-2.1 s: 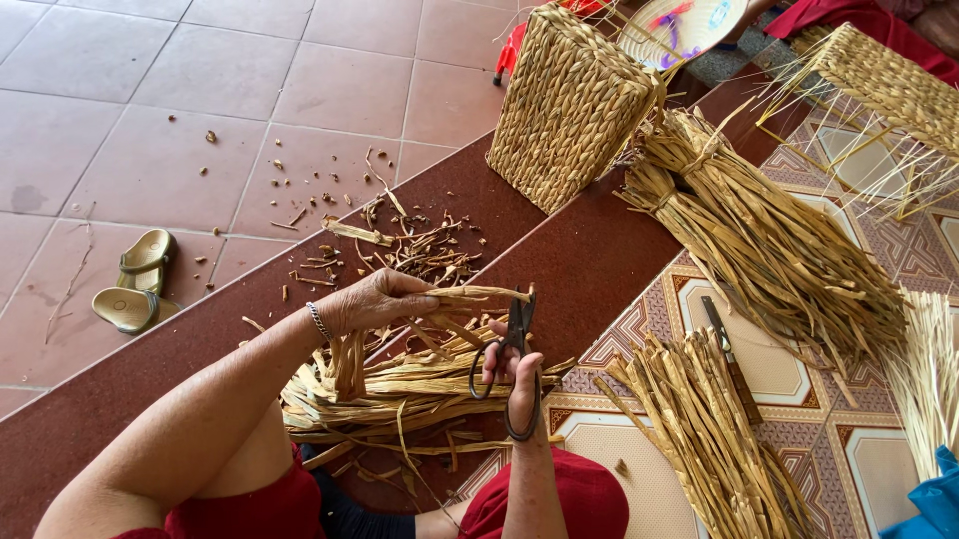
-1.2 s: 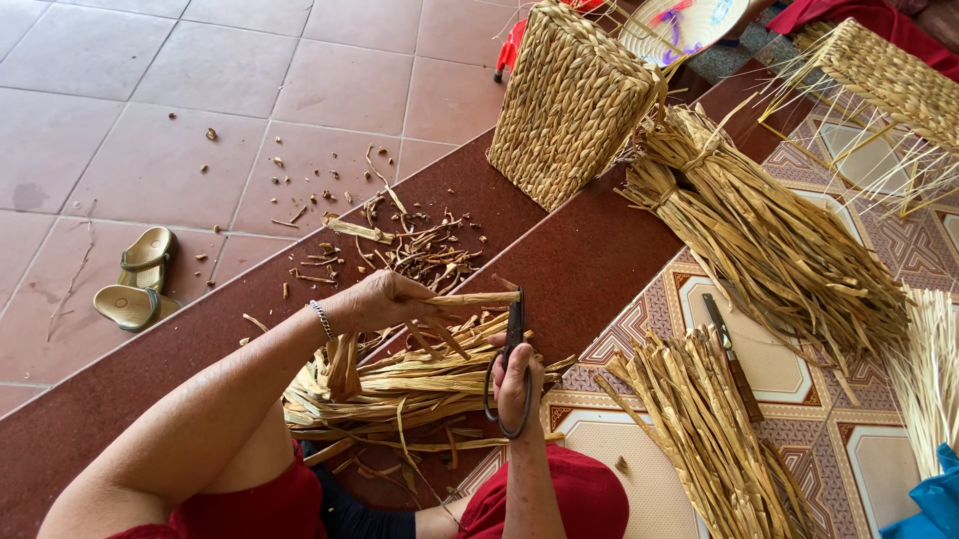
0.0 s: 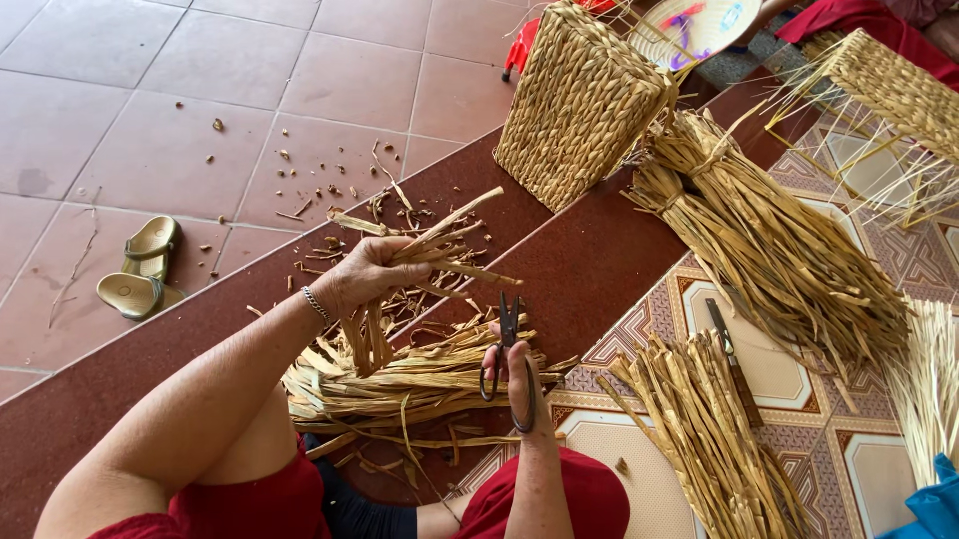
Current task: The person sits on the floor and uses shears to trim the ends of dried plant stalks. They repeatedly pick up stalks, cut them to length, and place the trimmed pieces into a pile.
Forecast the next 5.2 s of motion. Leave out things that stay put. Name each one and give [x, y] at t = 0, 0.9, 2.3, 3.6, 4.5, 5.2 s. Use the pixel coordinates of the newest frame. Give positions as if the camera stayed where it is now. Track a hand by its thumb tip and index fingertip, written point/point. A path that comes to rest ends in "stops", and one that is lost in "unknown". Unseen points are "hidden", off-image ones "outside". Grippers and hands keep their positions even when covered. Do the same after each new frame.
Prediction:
black metal shears: [508, 350] [519, 351] [481, 366] hidden [488, 363] [488, 363]
handful of long dried stalks: [393, 269] [404, 284] [416, 281] [512, 343] [767, 292] [759, 482]
left hand: [426, 270]/[439, 257] [439, 294]/[452, 286] [447, 289]/[455, 263] [534, 351]/[554, 322] [470, 272]/[473, 227] [479, 299]/[486, 263]
right hand: [525, 346]/[493, 323] [537, 345]/[498, 329] [469, 382]/[489, 363] [440, 390]/[454, 346] [876, 326]/[870, 313] outside

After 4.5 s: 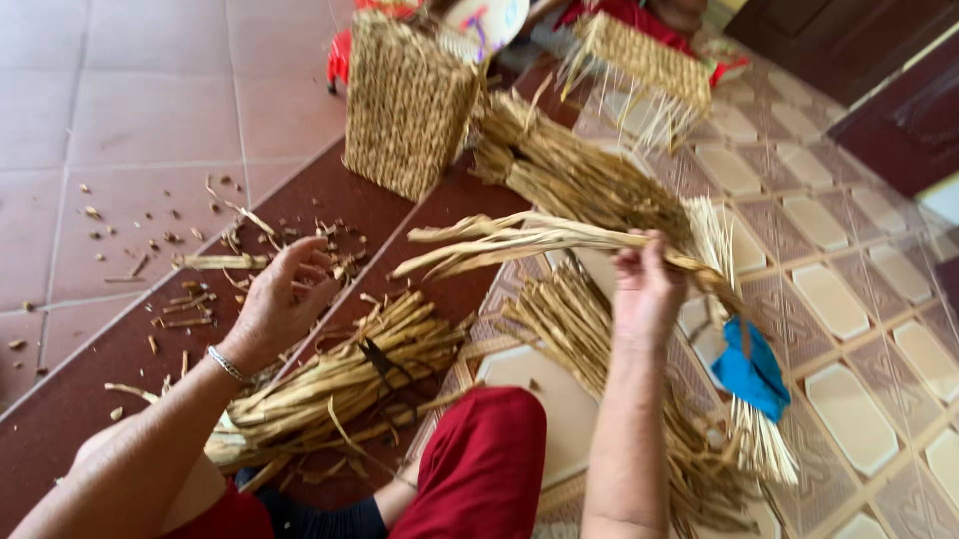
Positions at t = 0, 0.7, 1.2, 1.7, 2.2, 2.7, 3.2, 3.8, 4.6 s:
black metal shears: [381, 368] [381, 368] [381, 368] [381, 368] [377, 377] [431, 373] [505, 324] [515, 324] [464, 337]
handful of long dried stalks: [584, 240] [629, 393] hidden hidden hidden hidden hidden hidden hidden
left hand: [334, 287]/[326, 243] [354, 311]/[352, 276] [349, 311]/[350, 281] [356, 333]/[360, 323] [345, 344]/[345, 336] [303, 380]/[298, 373] [353, 455]/[388, 380] [355, 431]/[346, 357] [425, 354]/[429, 341]
right hand: [655, 246]/[650, 237] [696, 434]/[691, 430] [684, 447]/[655, 465] [519, 374]/[515, 375] [371, 419]/[378, 387] [434, 381]/[430, 366] [530, 356]/[519, 334] [546, 361]/[527, 343] [508, 349]/[476, 340]

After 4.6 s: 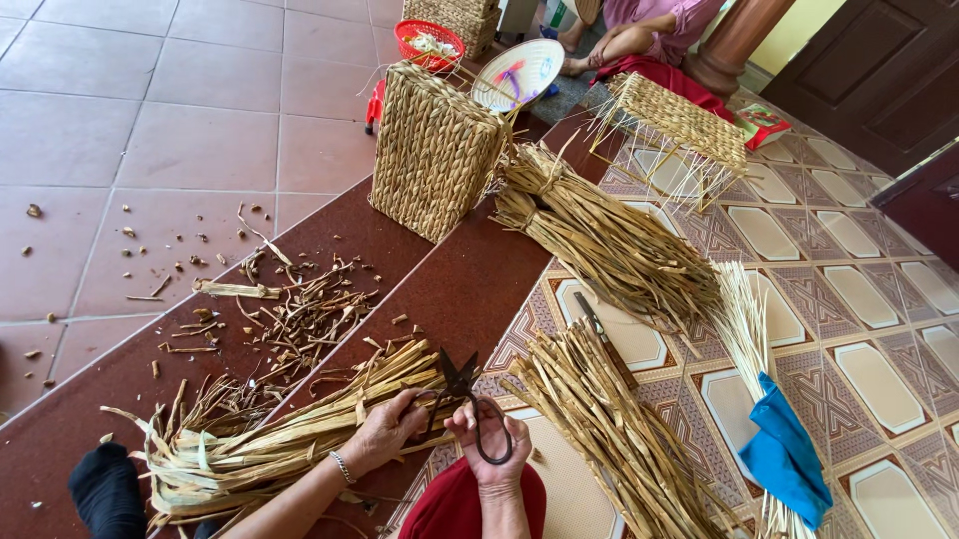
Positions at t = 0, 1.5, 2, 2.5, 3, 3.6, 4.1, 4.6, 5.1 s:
black metal shears: [465, 398] [493, 401] [504, 412] [507, 416] [514, 414] [514, 422] [525, 430] [512, 425] [521, 429]
loose bundle of dried stalks with pale ends: [300, 437] [306, 442] [318, 451] [246, 373] [302, 534] [160, 431] [334, 435] [202, 354] [309, 422]
left hand: [424, 409]/[429, 394] [367, 484]/[365, 377] [353, 490]/[356, 406] [258, 386]/[233, 380] outside/[347, 503] [176, 417]/[164, 405] [386, 438]/[396, 393] [225, 347]/[216, 329] [358, 481]/[370, 388]
right hand: [511, 413]/[478, 401] [494, 397]/[485, 389] [510, 407]/[495, 398] [515, 411]/[500, 404] [526, 407]/[510, 401] [526, 416]/[510, 411] [534, 418]/[524, 414] [520, 420]/[509, 411] [537, 420]/[525, 412]

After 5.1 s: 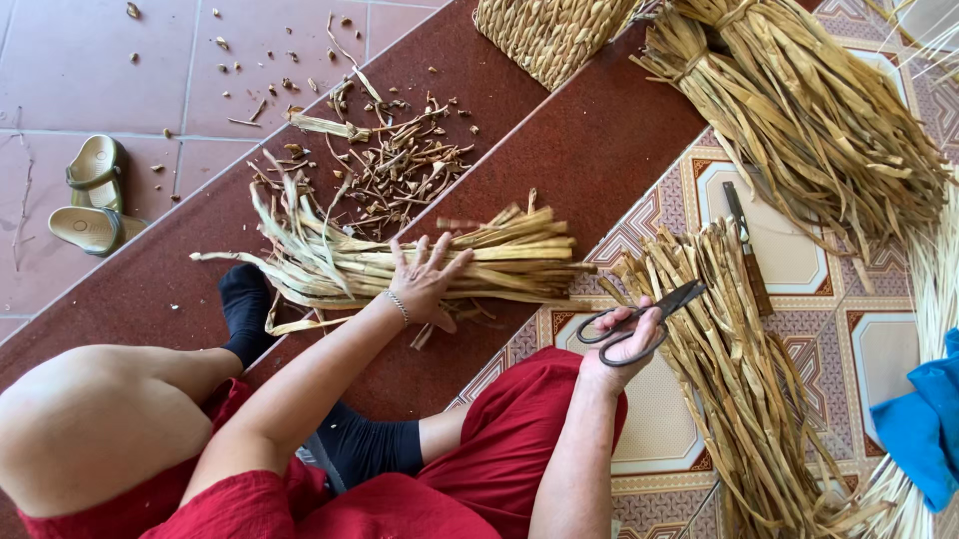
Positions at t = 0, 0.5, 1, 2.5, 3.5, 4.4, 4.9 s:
black metal shears: [641, 319] [616, 297] [571, 293] [555, 291] [536, 299] [524, 307] [542, 306]
small bunch of dried stalks: hidden hidden [495, 251] [499, 254] [360, 161] [450, 262] [452, 263]
left hand: [455, 325]/[475, 238] [470, 259]/[466, 249] [485, 261]/[485, 258] [551, 253]/[544, 256] [486, 212]/[477, 188] [510, 266]/[504, 264] [506, 259]/[502, 262]
right hand: [663, 312]/[648, 300] [629, 290]/[610, 281] [588, 287]/[564, 263] [551, 286]/[537, 286] [525, 290]/[522, 302] [524, 301]/[509, 289] [551, 293]/[525, 291]

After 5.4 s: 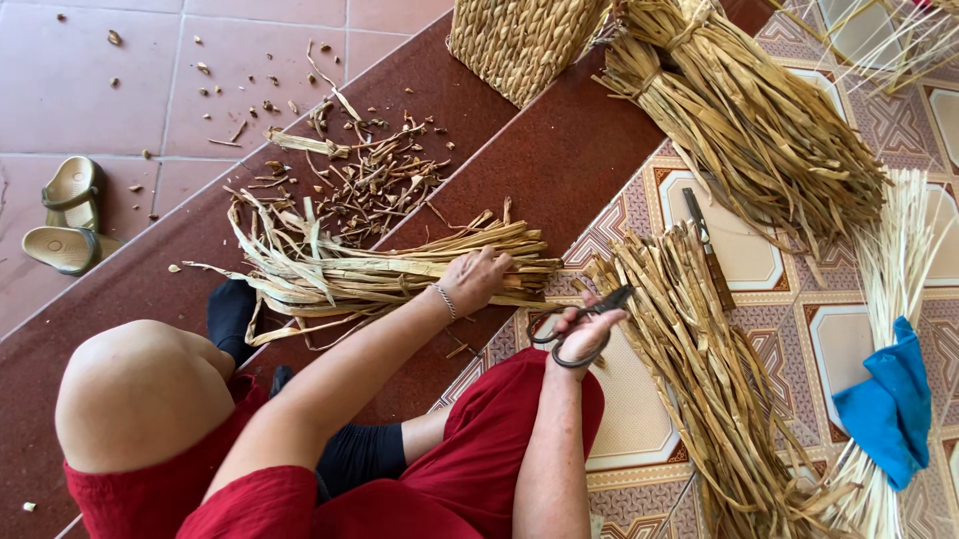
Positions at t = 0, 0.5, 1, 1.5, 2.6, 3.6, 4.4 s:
black metal shears: [584, 320] [539, 311] [524, 308] [519, 305] [594, 332] [540, 309] [507, 310]
small bunch of dried stalks: [457, 273] [438, 269] [430, 268] [448, 264] [414, 271] [410, 272] [441, 273]
left hand: [494, 276]/[505, 263] [487, 266]/[479, 264] [486, 271]/[473, 267] [507, 265]/[502, 261] [495, 291]/[499, 282] [477, 287]/[480, 279] [500, 272]/[502, 272]
right hand: [626, 315]/[584, 295] [550, 297]/[525, 285] [522, 293]/[510, 290] [515, 296]/[503, 306] [638, 333]/[598, 306] [548, 295]/[526, 282] [499, 300]/[507, 288]

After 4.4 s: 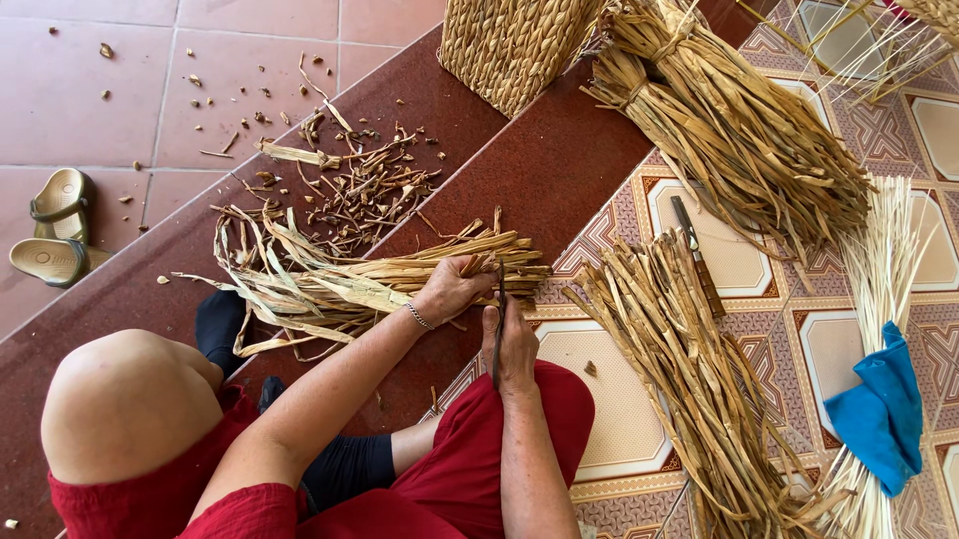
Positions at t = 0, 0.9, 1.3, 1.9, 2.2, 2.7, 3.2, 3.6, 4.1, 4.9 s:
black metal shears: [501, 317] [533, 320] [554, 323] [546, 321] [526, 317] [519, 320] [492, 333] [493, 330] [488, 328] [558, 333]
small bunch of dried stalks: [435, 281] [418, 212] [353, 206] [404, 283] [415, 269] [417, 315] [410, 292] [416, 295] [417, 292] [431, 265]
left hand: [493, 280]/[496, 279] [480, 189]/[471, 175] [465, 193]/[442, 185] [472, 297]/[468, 296] [468, 271]/[462, 279] [475, 306]/[478, 314] [462, 272]/[464, 269] [475, 288]/[475, 287] [472, 289]/[473, 289] [491, 272]/[471, 258]
right hand: [493, 308]/[500, 296] [549, 297]/[519, 304] [584, 307]/[545, 303] [574, 305]/[533, 302] [540, 300]/[509, 304] [494, 327]/[495, 308] [478, 327]/[469, 321] [493, 316]/[473, 316] [489, 319]/[471, 317] [602, 323]/[553, 310]

